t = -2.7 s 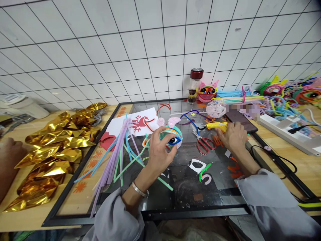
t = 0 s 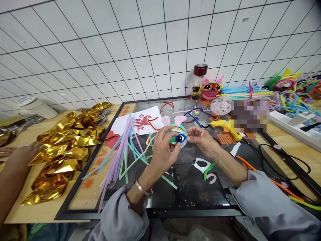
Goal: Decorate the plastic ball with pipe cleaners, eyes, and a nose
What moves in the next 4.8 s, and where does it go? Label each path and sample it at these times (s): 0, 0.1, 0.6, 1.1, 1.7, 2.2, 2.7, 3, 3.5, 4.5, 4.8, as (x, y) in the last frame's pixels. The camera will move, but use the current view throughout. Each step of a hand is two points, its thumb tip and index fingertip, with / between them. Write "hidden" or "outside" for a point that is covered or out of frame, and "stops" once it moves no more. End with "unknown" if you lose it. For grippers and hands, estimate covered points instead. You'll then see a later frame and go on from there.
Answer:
right hand: (186, 140)/(188, 133) (186, 140)/(189, 133) (184, 139)/(186, 136) (185, 139)/(185, 138) (184, 139)/(187, 136) (185, 137)/(182, 136) (185, 137)/(180, 136) (184, 138)/(183, 135) (186, 141)/(187, 133) (186, 138)/(185, 138) (189, 140)/(183, 139)

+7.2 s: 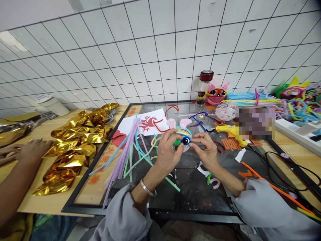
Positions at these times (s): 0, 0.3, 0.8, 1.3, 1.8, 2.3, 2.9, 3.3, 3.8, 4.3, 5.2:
left hand: (179, 143)/(182, 140) (178, 143)/(181, 141) (178, 142)/(182, 140) (178, 142)/(175, 133) stops

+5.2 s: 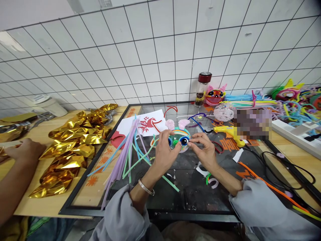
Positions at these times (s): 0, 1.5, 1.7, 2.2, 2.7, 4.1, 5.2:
right hand: (189, 143)/(188, 143) (188, 143)/(188, 142) (189, 144)/(188, 142) (192, 147)/(188, 141) (190, 144)/(188, 141) (192, 141)/(183, 138) (188, 143)/(183, 138)

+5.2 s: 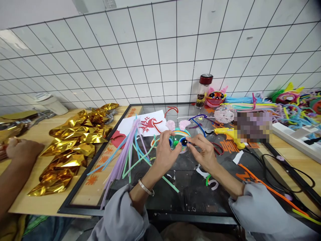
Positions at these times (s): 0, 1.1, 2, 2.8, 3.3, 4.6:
left hand: (177, 144)/(175, 136) (176, 140)/(174, 136) (176, 140)/(174, 136) (177, 140)/(175, 136) (177, 141)/(175, 136) (179, 140)/(174, 128)
right hand: (189, 144)/(184, 139) (188, 144)/(184, 138) (190, 146)/(183, 138) (191, 147)/(189, 131) (191, 147)/(191, 130) (190, 147)/(192, 129)

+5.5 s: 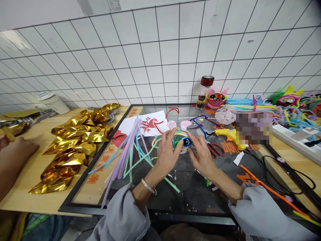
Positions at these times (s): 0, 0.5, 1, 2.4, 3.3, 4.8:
right hand: (190, 148)/(188, 131) (189, 148)/(193, 129) (189, 149)/(190, 130) (191, 148)/(192, 130) (193, 149)/(190, 131) (189, 141)/(191, 136)

